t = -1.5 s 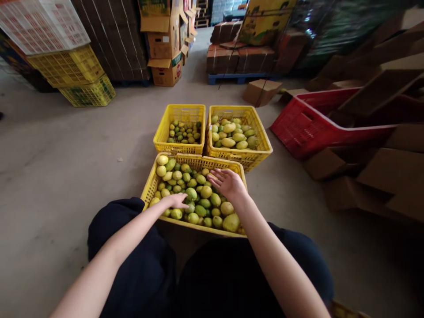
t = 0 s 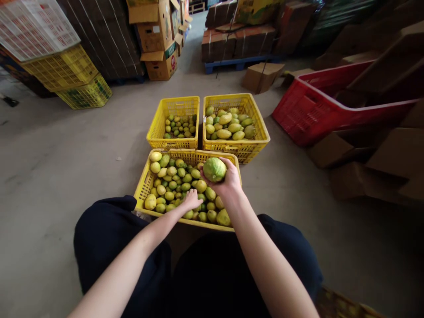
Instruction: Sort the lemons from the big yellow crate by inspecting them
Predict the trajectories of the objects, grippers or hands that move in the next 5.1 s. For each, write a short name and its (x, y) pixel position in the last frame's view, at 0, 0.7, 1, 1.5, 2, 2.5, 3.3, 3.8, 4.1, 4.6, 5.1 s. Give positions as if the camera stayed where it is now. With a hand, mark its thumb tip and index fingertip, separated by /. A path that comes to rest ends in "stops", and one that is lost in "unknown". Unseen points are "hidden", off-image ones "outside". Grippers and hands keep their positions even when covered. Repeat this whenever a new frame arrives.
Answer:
large round green lemon: (215, 170) (216, 176) (213, 174) (208, 173) (207, 172) (202, 171) (215, 147) (205, 156) (202, 153) (201, 158) (203, 160)
long bumpy yellow-green lemon: (165, 161) (166, 160) (167, 163) (168, 168) (169, 173) (148, 150) (164, 146) (171, 152) (168, 151) (179, 156) (178, 160)
left hand: (202, 202)/(198, 196) (167, 166)/(165, 159) (169, 164)/(167, 157) (165, 167)/(167, 161) (171, 178)/(170, 171) (140, 141)/(160, 141) (158, 137)/(174, 129) (164, 140)/(175, 132) (162, 140)/(170, 130) (169, 144)/(184, 136) (174, 146)/(193, 141)
right hand: (219, 159)/(214, 158) (219, 164)/(217, 164) (215, 163)/(214, 163) (212, 161)/(211, 162) (211, 160)/(211, 161) (209, 162)/(206, 161) (216, 153)/(209, 144) (214, 139)/(197, 140) (211, 139)/(202, 138) (208, 142)/(201, 144) (212, 143)/(203, 148)

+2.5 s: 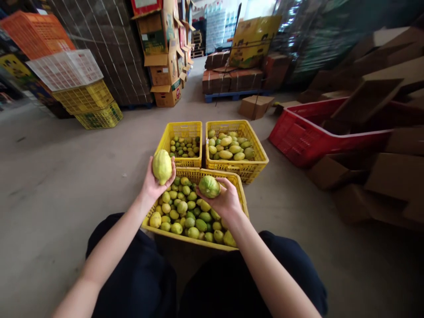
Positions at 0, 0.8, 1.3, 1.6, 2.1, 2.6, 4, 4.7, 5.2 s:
large round green lemon: (209, 186) (221, 165) (212, 173) (209, 170) (208, 174) (210, 177) hidden (191, 172) (184, 177)
long bumpy yellow-green lemon: (162, 166) (162, 155) (167, 161) (165, 160) (174, 165) (173, 169) (167, 171) (143, 176) (126, 183)
left hand: (155, 157)/(171, 158) (170, 155)/(184, 149) (175, 157)/(185, 151) (173, 158)/(180, 149) (180, 161)/(192, 155) (184, 163)/(200, 159) (186, 165)/(194, 161) unknown
right hand: (215, 179)/(213, 177) (222, 170)/(215, 162) (219, 158)/(205, 159) (217, 159)/(209, 158) (215, 161)/(208, 162) (218, 162)/(209, 166) (178, 190)/(191, 169) (177, 198)/(184, 177) (174, 206)/(178, 185)

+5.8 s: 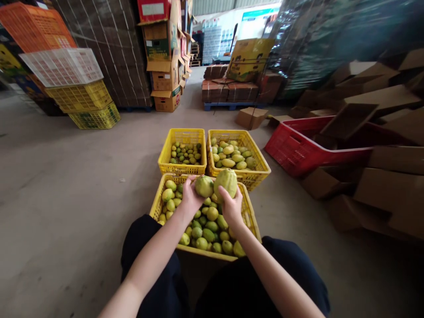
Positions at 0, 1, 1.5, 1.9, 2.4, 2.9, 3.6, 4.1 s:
large round green lemon: (204, 186) (196, 182) (199, 187) (193, 190) (194, 197) (191, 195) (194, 190) (196, 188)
long bumpy yellow-green lemon: (226, 185) (216, 187) (217, 193) (211, 193) (211, 194) (210, 193) (213, 194) (213, 195)
left hand: (196, 176)/(202, 175) (192, 175)/(194, 169) (192, 175)/(200, 174) (194, 175)/(194, 174) (190, 183)/(192, 181) (176, 182)/(179, 186) (185, 180)/(189, 181) (189, 174)/(195, 175)
right hand: (217, 185)/(222, 181) (210, 185)/(212, 180) (217, 183)/(212, 181) (211, 188)/(206, 183) (210, 187)/(205, 188) (207, 186)/(203, 187) (210, 185)/(209, 185) (214, 184)/(212, 182)

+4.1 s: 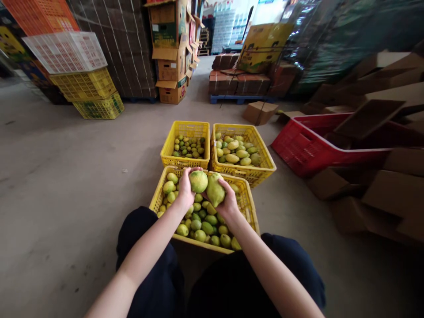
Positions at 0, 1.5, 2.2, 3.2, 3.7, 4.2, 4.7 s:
large round green lemon: (198, 181) (198, 189) (205, 191) (203, 178) (199, 179) (198, 179) (206, 179)
long bumpy yellow-green lemon: (215, 189) (221, 188) (231, 199) (227, 182) (220, 183) (224, 182) (239, 178)
left hand: (191, 167)/(198, 168) (191, 170)/(198, 177) (198, 170)/(207, 174) (194, 168)/(203, 168) (190, 172)/(200, 169) (189, 173)/(199, 171) (195, 170)/(207, 172)
right hand: (217, 178)/(215, 176) (234, 174)/(221, 176) (244, 183)/(228, 184) (240, 175)/(229, 172) (233, 175)/(222, 173) (238, 174)/(224, 173) (253, 171)/(239, 167)

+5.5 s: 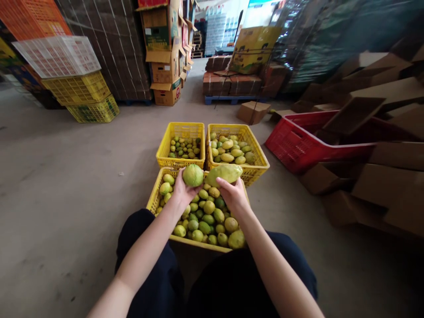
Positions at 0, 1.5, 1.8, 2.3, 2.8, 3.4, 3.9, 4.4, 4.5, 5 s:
large round green lemon: (193, 176) (186, 178) (190, 181) (190, 181) (204, 225) hidden hidden hidden hidden hidden
long bumpy yellow-green lemon: (224, 174) (207, 181) (209, 177) (217, 180) (238, 177) (216, 186) (191, 219) hidden hidden hidden
left hand: (185, 168)/(195, 168) (179, 170)/(185, 168) (182, 173)/(186, 172) (181, 172)/(190, 171) (207, 211)/(207, 212) (189, 175)/(198, 180) (169, 172)/(177, 169) (164, 173)/(172, 170) (164, 173)/(172, 171) (183, 196)/(182, 196)
right hand: (216, 176)/(224, 167) (202, 184)/(212, 175) (211, 172)/(210, 170) (222, 168)/(216, 171) (248, 167)/(235, 166) (218, 174)/(212, 177) (187, 202)/(190, 204) (203, 181)/(202, 181) (199, 182)/(198, 182) (210, 174)/(209, 174)

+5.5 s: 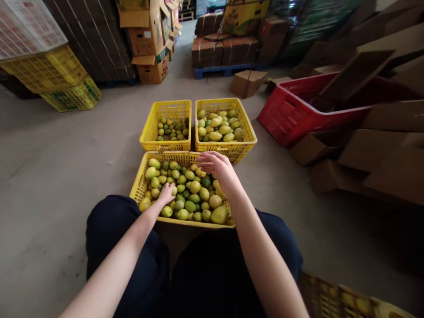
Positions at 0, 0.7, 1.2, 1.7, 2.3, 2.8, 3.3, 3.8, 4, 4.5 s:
large round green lemon: hidden (205, 188) (227, 171) (227, 166) (209, 164) (196, 154) (187, 162) (193, 163) (190, 162) (195, 163)
large plump yellow lemon: (219, 215) (219, 215) (222, 213) (200, 182) (194, 175) (166, 153) (154, 161) (157, 165) (157, 166) (161, 161)
left hand: (177, 198)/(176, 189) (183, 156)/(187, 161) (220, 194)/(218, 198) (202, 178)/(200, 174) (204, 183)/(195, 169) (158, 144)/(167, 141) (147, 148)/(156, 145) (150, 156)/(156, 151) (150, 153)/(155, 152) (154, 151)/(160, 141)
right hand: (203, 154)/(202, 155) (202, 171)/(198, 174) (234, 162)/(229, 157) (234, 156)/(231, 153) (214, 154)/(213, 154) (198, 147)/(197, 146) (190, 149)/(185, 155) (193, 153)/(187, 154) (193, 149)/(186, 153) (198, 151)/(190, 148)

